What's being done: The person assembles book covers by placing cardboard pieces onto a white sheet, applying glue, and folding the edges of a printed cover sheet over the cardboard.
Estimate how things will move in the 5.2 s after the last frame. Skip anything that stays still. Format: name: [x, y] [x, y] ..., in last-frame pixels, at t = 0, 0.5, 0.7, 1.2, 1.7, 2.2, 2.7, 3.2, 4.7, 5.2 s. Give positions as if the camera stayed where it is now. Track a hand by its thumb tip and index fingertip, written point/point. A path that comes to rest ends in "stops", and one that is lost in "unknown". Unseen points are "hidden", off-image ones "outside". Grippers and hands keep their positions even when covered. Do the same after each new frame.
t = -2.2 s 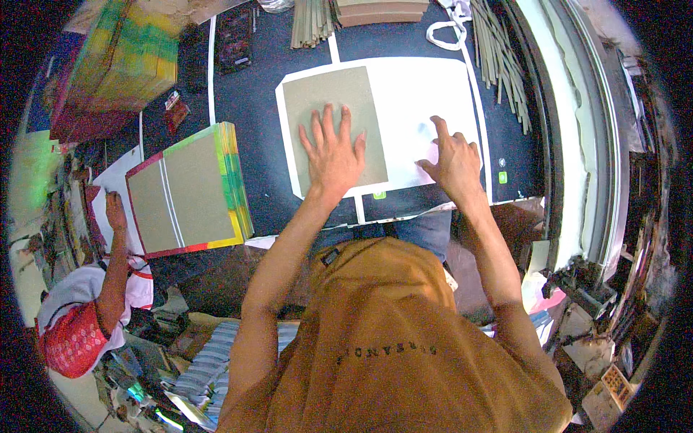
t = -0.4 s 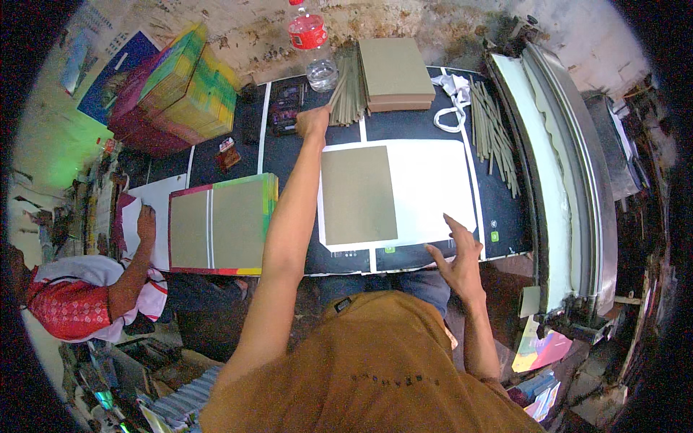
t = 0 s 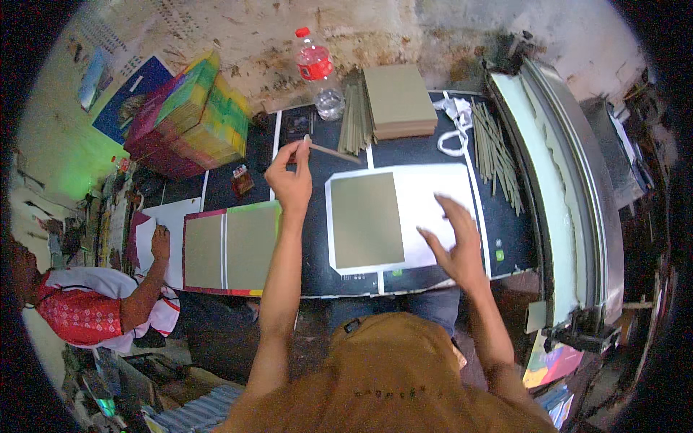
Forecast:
thin cardboard spine strip: [334, 153] [408, 225] [404, 218] stops
grey cardboard panel: [398, 94] [398, 94] [398, 94] [398, 94] [398, 94] [398, 94] [398, 106] [418, 114] [436, 211] [434, 212]
left hand: [303, 143]/[304, 142] [384, 194]/[380, 180] [401, 214]/[396, 190] [404, 219]/[398, 194] [403, 219]/[397, 193] [403, 220]/[397, 193] [400, 118]/[384, 105] [428, 86]/[422, 85] unknown
right hand: [422, 234]/[436, 198] [416, 251]/[413, 262] [409, 238]/[407, 249] [407, 250]/[405, 256] [430, 281]/[428, 284] [429, 279]/[428, 279] [463, 286]/[461, 287] [499, 210]/[519, 191] [456, 204]/[472, 194] [440, 205]/[459, 187]

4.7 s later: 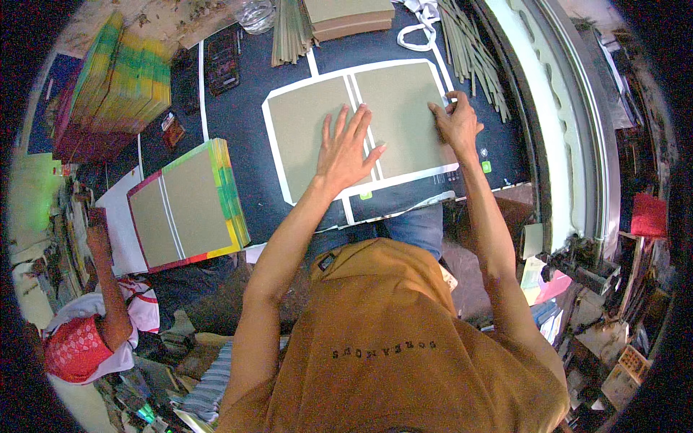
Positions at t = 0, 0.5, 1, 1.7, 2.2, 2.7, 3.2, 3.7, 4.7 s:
right hand: [431, 107]/[449, 96] [411, 110]/[433, 87] [381, 120]/[403, 91] [373, 85]/[369, 59] [380, 81]/[379, 61] [394, 80]/[409, 69] [379, 85]/[387, 56] [345, 99]/[362, 67] [334, 102]/[351, 72]

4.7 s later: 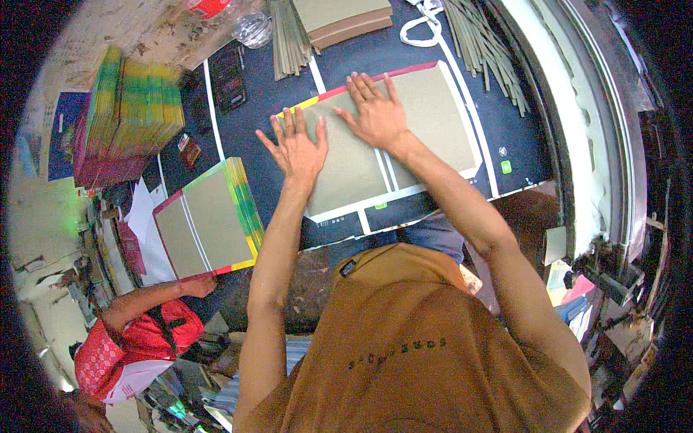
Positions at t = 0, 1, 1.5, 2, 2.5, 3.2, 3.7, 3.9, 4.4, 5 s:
printed cover sheet with white back: [377, 139] [379, 136] [390, 178] [375, 145] [382, 135] [380, 136] [370, 145] [373, 141] [363, 149] [378, 187]
grey cardboard panel: [332, 153] [333, 152] [341, 193] [330, 157] [329, 154] [329, 154] [329, 154] [329, 154] [324, 164] [340, 164]
thin cardboard spine strip: [379, 146] [375, 139] [386, 182] [373, 146] [371, 140] [371, 140] [371, 140] [371, 140] [363, 146] [381, 188]
grey cardboard panel: [426, 127] [420, 125] [430, 173] [417, 137] [414, 126] [414, 126] [414, 126] [414, 126] [404, 133] [428, 199]
left hand: [321, 122]/[292, 108] [338, 136]/[308, 117] [387, 241]/[382, 211] [329, 218]/[321, 196] [421, 176]/[413, 159] [400, 168]/[381, 139] [340, 180]/[334, 173] [360, 172]/[349, 154] [405, 161]/[382, 127] [328, 202]/[292, 202]
right hand: [344, 110]/[358, 77] [417, 149]/[418, 102] [434, 228]/[431, 199] [462, 184]/[459, 166] [446, 169]/[446, 146] [401, 146]/[405, 118] [410, 151]/[414, 117] [413, 143]/[419, 115] [390, 105]/[398, 67] [341, 140]/[345, 87]

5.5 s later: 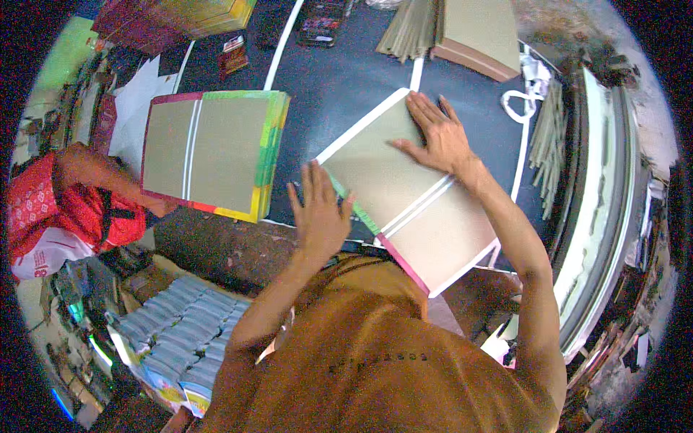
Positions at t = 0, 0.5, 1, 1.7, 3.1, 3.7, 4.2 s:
printed cover sheet with white back: [417, 204] [420, 199] [420, 198] [423, 202] [431, 206] [425, 210] [423, 209]
grey cardboard panel: [384, 165] [387, 160] [387, 157] [390, 163] [398, 174] [391, 178] [387, 175]
thin cardboard spine strip: [417, 206] [422, 201] [422, 199] [425, 205] [431, 209] [426, 212] [422, 212]
left hand: [344, 194]/[318, 170] [318, 171]/[314, 169] [318, 168]/[314, 168] [303, 169]/[320, 167] [389, 185]/[360, 154] [380, 196]/[356, 163] [346, 124]/[331, 113]
right hand: [399, 139]/[414, 94] [414, 113]/[413, 95] [407, 110]/[412, 91] [403, 126]/[415, 92] [397, 139]/[393, 109] [394, 137]/[391, 105] [404, 128]/[409, 107]

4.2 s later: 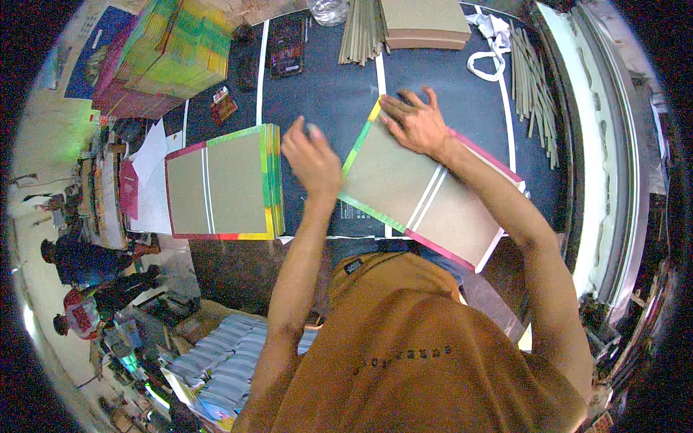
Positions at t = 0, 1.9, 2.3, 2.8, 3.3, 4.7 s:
printed cover sheet with white back: [429, 195] [430, 200] [431, 201] [440, 204] [439, 205] [433, 207]
grey cardboard panel: [390, 173] [439, 242] [438, 244] [449, 246] stops
thin cardboard spine strip: [428, 197] [431, 201] [431, 201] [439, 205] [439, 205] [434, 207]
grey cardboard panel: [468, 214] [421, 155] [421, 156] [425, 159] [427, 161] [419, 163]
left hand: [334, 136]/[320, 130] [371, 143]/[358, 127] [363, 128]/[355, 126] [362, 141]/[354, 134] [437, 141]/[414, 113] [398, 90]/[379, 75]
right hand: [389, 124]/[389, 105] [454, 132]/[466, 110] [462, 126]/[467, 113] [444, 124]/[465, 105] [441, 128]/[466, 81] [443, 135]/[455, 108]

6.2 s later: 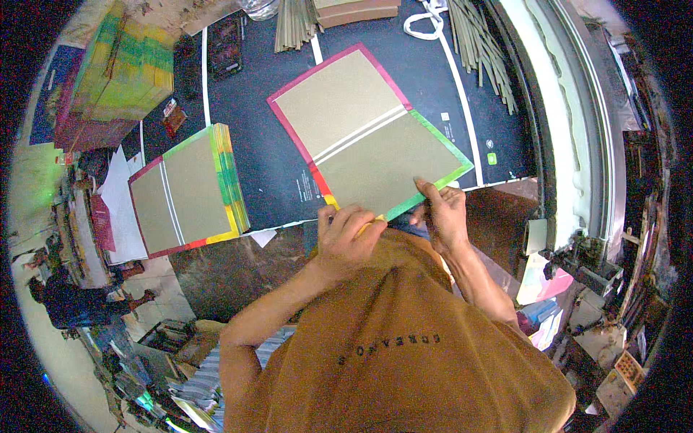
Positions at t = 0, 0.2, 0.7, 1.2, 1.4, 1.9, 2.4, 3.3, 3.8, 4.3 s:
printed cover sheet with white back: [361, 134] [356, 131] [334, 137] [355, 143] [358, 141] [358, 141] [358, 141] [354, 144] [193, 177] [185, 199]
grey cardboard panel: [392, 168] [379, 153] [348, 155] hidden hidden hidden hidden hidden hidden hidden
thin cardboard spine strip: [361, 134] [356, 131] [332, 139] hidden hidden hidden hidden hidden hidden hidden
grey cardboard panel: [338, 100] [336, 94] [309, 102] hidden hidden hidden hidden hidden hidden hidden
left hand: [377, 226]/[376, 215] [350, 195]/[349, 190] [325, 207]/[271, 174] [359, 133]/[335, 103] [366, 114]/[342, 87] [320, 121]/[298, 98] [312, 122]/[291, 99] [275, 213]/[279, 210] [154, 235]/[154, 234] [164, 256]/[155, 247]
right hand: [414, 180]/[412, 198] [393, 204]/[398, 183] [372, 175]/[372, 163] [426, 100]/[426, 107] [422, 106]/[445, 86] [379, 101]/[410, 69] [326, 139]/[342, 103] [439, 124]/[449, 125] [279, 150]/[287, 149] [235, 125]/[228, 114]

